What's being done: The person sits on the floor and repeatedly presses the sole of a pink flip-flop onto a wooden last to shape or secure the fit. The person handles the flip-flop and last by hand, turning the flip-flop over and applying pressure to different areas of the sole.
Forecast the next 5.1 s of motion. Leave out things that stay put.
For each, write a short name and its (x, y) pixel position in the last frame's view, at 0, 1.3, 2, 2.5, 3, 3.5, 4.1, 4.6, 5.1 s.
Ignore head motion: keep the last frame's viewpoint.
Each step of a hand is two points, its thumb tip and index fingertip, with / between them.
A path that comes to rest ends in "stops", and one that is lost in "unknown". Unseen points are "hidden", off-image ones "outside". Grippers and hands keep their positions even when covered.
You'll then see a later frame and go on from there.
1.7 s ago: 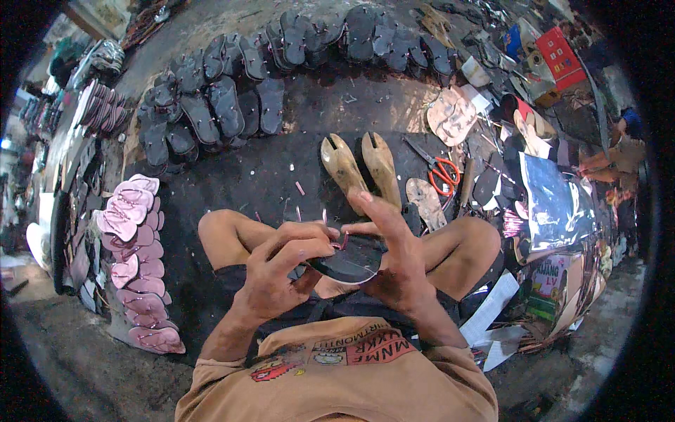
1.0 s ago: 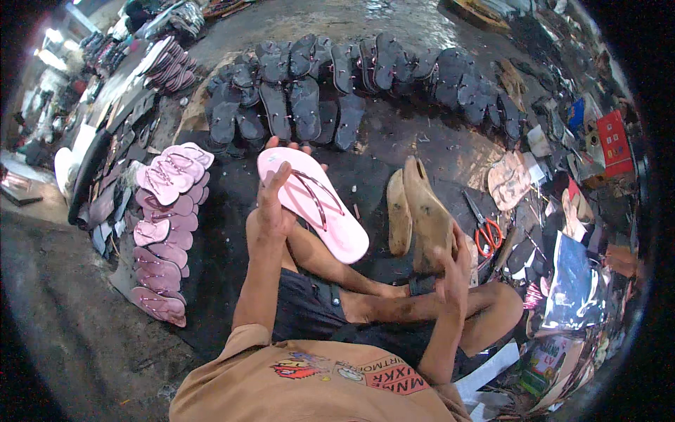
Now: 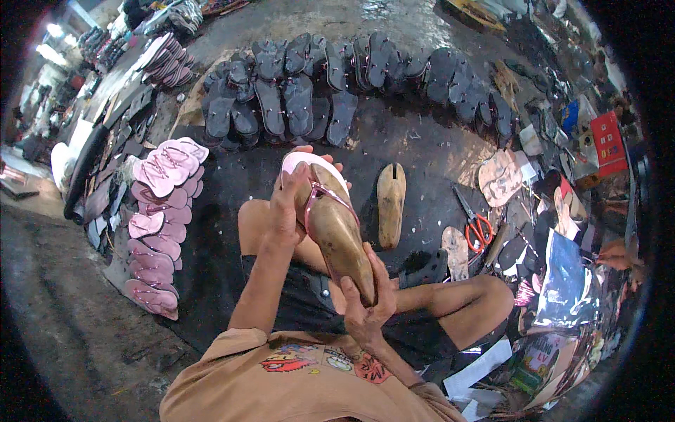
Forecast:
pink flip-flop with black sole: (320, 211) (310, 218) (335, 230) (336, 224) (337, 270) (365, 247) (363, 252) (355, 221) (311, 193)
wooden shoe last: (337, 232) (356, 246) (347, 250) (342, 236) (313, 284) (347, 265) (380, 266) (358, 242) (411, 232)
left hand: (304, 163)/(309, 151) (292, 159)/(301, 148) (307, 174)/(317, 160) (311, 221)/(334, 209) (278, 270)/(321, 271) (338, 289)/(344, 248) (332, 270)/(333, 279) (334, 248)/(369, 239) (290, 204)/(330, 208)
right hand: (351, 278)/(372, 250) (374, 294)/(392, 266) (362, 297)/(383, 269) (343, 282)/(359, 252) (355, 295)/(337, 301) (356, 285)/(338, 282) (396, 316)/(363, 287) (341, 311)/(385, 231) (402, 253)/(438, 217)

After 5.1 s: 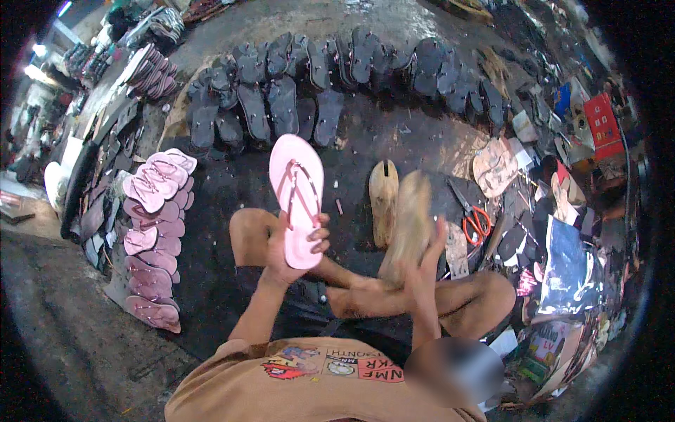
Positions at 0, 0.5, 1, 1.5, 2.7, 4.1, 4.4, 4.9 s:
pink flip-flop with black sole: (298, 200) (309, 226) (130, 238) (136, 226) stops
pink flip-flop with black sole: (283, 105) (283, 105) (283, 105) (303, 105) (338, 280) (318, 221) (341, 257) (350, 239)
wooden shoe last: (407, 230) (418, 214) (429, 198) stops
wooden shoe last: (383, 203) (383, 203) (383, 203) (383, 203) (383, 203) (323, 237) (324, 279) (346, 263)
pink flip-flop with black sole: (328, 117) (328, 117) (290, 96) (314, 68) stops
left hand: (280, 211)/(322, 212) (325, 279)/(330, 254) (155, 242)/(151, 242) (275, 230)/(276, 219) (338, 279)/(338, 261) (307, 235)/(331, 231) (289, 272)/(329, 274) (347, 286)/(341, 241)
right hand: (398, 253)/(434, 213) (303, 197)/(303, 128) (316, 116)/(311, 101) (309, 134)/(303, 111) (358, 282)/(360, 255) (331, 290)/(338, 251) (364, 285)/(351, 292) (359, 280)/(358, 265)

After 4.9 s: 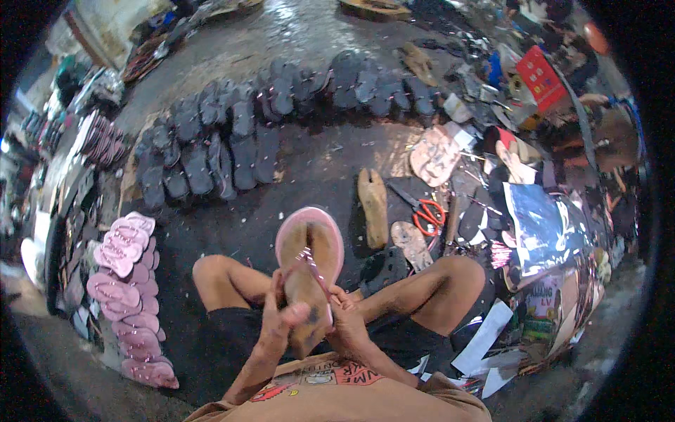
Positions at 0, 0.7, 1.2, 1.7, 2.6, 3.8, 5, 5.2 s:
pink flip-flop with black sole: (309, 264) (300, 242) (273, 225) (229, 233) (169, 276) hidden (136, 353) (136, 353)
pink flip-flop with black sole: (196, 168) (196, 168) (196, 168) (196, 168) (196, 168) (294, 277) (333, 295) (332, 290)
wooden shoe last: (308, 287) (308, 258) (283, 239) (330, 243) (338, 227) stops
left hand: (301, 308)/(292, 269) (259, 285)/(272, 276) (261, 270)/(272, 257) (224, 252)/(215, 243) (177, 313)/(164, 304) (293, 294)/(278, 274) (311, 313)/(296, 285) (313, 305)/(313, 285)
right hand: (321, 300)/(319, 287) (307, 326)/(333, 257) (277, 298)/(308, 243) (324, 276)/(337, 233) (206, 221)/(200, 195) (302, 292)/(301, 262) (342, 307)/(334, 289) (338, 305)/(333, 279)

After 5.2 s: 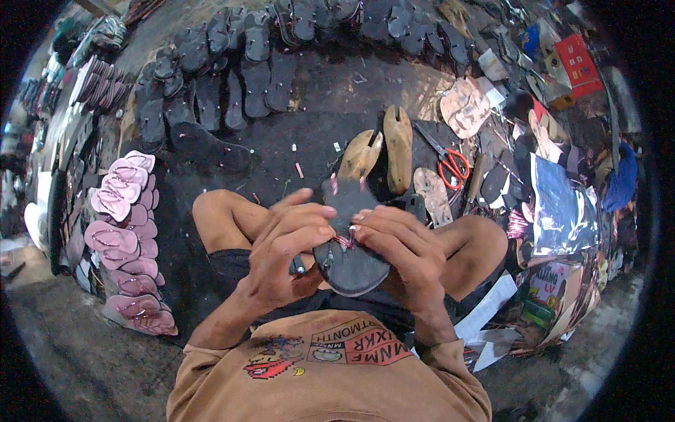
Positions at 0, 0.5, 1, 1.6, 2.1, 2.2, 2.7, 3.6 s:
pink flip-flop with black sole: (350, 236) (289, 213) (240, 170) (266, 169) (275, 193) (282, 188) (282, 182) (290, 187)
wooden shoe last: (398, 148) (398, 148) (361, 193) (291, 215) (299, 202) (298, 195) (300, 200) (308, 200)
left hand: (330, 255)/(334, 232) (283, 208)/(282, 166) (184, 149)/(182, 135) (226, 137)/(236, 123) (251, 146)/(256, 128) (254, 142)/(262, 125) (269, 203)/(248, 187) (251, 192)/(247, 181)
right hand: (360, 257)/(359, 226) (373, 179)/(393, 153) (390, 223)/(390, 203) (319, 256)/(331, 222) (327, 244)/(337, 206) (323, 239)/(333, 201) (316, 250)/(328, 219) (330, 240)/(340, 212)

